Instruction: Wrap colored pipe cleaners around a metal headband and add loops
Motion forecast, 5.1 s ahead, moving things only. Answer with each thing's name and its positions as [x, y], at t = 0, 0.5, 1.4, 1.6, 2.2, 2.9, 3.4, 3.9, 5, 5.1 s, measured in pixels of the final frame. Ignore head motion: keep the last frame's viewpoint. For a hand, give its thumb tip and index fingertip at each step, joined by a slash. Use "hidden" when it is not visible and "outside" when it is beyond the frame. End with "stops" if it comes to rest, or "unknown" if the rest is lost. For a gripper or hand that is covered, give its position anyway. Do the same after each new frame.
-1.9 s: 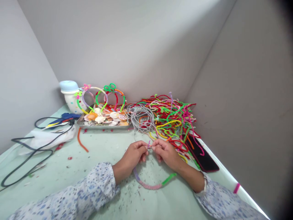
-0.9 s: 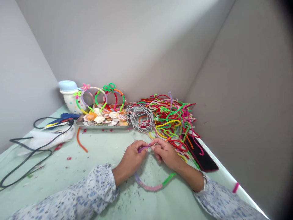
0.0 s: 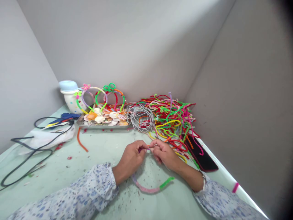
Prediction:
left hand: [144, 151]/[150, 151] [147, 148]/[150, 152] [149, 148]/[147, 153] [148, 149]/[148, 153] [149, 147]/[148, 153] [147, 151]/[148, 154] [146, 153]/[147, 154] [147, 152]/[148, 152] [149, 151]/[145, 155] [150, 150]/[147, 155]

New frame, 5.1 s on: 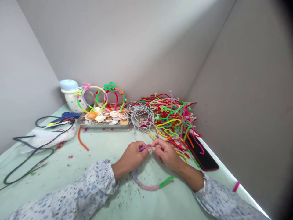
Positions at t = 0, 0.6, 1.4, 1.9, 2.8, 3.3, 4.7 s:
metal headband wrapped in green, pink and purple: [135, 177] [132, 171] [131, 169] [131, 170] [133, 174] stops
left hand: [150, 149]/[148, 153] [148, 143]/[149, 152] [147, 144]/[149, 151] [148, 144]/[149, 148] [148, 147]/[151, 148] [146, 149]/[152, 149] [151, 145]/[147, 152]

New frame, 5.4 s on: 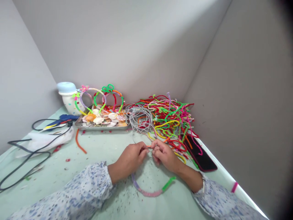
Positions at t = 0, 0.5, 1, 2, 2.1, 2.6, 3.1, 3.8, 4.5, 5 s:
metal headband wrapped in green, pink and purple: [134, 178] [135, 180] [134, 165] [130, 157] [130, 158] [131, 157] [146, 129] [150, 125] [146, 128] [147, 128]
left hand: [147, 150]/[148, 154] [143, 152]/[145, 153] [151, 146]/[147, 148] [150, 142]/[149, 147] [150, 142]/[149, 147] [150, 142]/[149, 147] [143, 132]/[143, 135] [143, 132]/[145, 132] [141, 129]/[141, 134] [140, 128]/[144, 133]
right hand: [154, 153]/[153, 149] [154, 152]/[153, 149] [155, 146]/[155, 145] [152, 147]/[153, 148] [152, 147]/[153, 148] [153, 147]/[154, 148] [161, 138]/[160, 135] [163, 132]/[161, 138] [160, 134]/[157, 142] [161, 134]/[159, 142]

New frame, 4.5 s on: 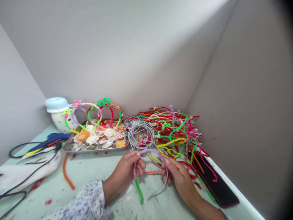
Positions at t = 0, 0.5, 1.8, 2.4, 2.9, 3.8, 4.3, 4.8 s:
metal headband wrapped in green, pink and purple: [148, 150] [150, 151] [155, 140] [154, 141] [151, 145] [149, 155] stops
left hand: [142, 153]/[143, 159] [141, 152]/[146, 158] [140, 153]/[147, 156] [140, 152]/[146, 156] [139, 151]/[148, 158] [142, 152]/[143, 162] [138, 150]/[145, 156] [136, 150]/[144, 153]
right hand: [165, 159]/[162, 170] [166, 158]/[165, 169] [171, 155]/[168, 166] [169, 156]/[167, 166] [168, 158]/[166, 171] [164, 177]/[160, 185] [164, 177]/[160, 184] [163, 177]/[162, 187]

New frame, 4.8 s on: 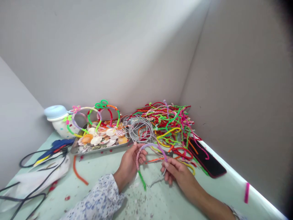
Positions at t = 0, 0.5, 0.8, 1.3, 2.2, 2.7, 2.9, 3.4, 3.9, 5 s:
purple pipe cleaner: hidden hidden hidden hidden hidden hidden hidden [184, 132] [193, 109] [165, 135]
left hand: [138, 143]/[145, 145] [139, 143]/[146, 145] [139, 144]/[146, 146] [141, 143]/[147, 146] [144, 147]/[146, 146] [143, 146]/[144, 146] [143, 146]/[144, 147] stops
right hand: [163, 161]/[163, 170] [166, 163]/[164, 165] [167, 162]/[164, 164] [167, 159]/[164, 163] [166, 160]/[163, 162] [166, 153]/[164, 158] [169, 152]/[166, 152] [183, 130]/[182, 131] [200, 110]/[198, 115] [167, 139]/[168, 144]

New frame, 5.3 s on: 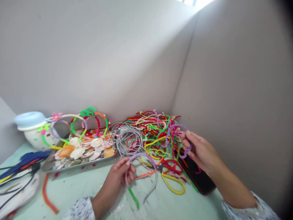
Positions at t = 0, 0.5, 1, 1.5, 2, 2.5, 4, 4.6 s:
purple pipe cleaner: [179, 126] [187, 135] [170, 112] [170, 117] hidden hidden hidden hidden
light pink pipe cleaner: hidden hidden hidden [161, 125] [165, 123] [167, 125] [164, 119] [157, 100]
right hand: [185, 132]/[182, 139] [192, 125]/[188, 128] [172, 107]/[173, 107] [164, 126]/[163, 126] [167, 124]/[165, 122] [169, 123]/[169, 125] [160, 108]/[159, 110] [157, 90]/[154, 89]

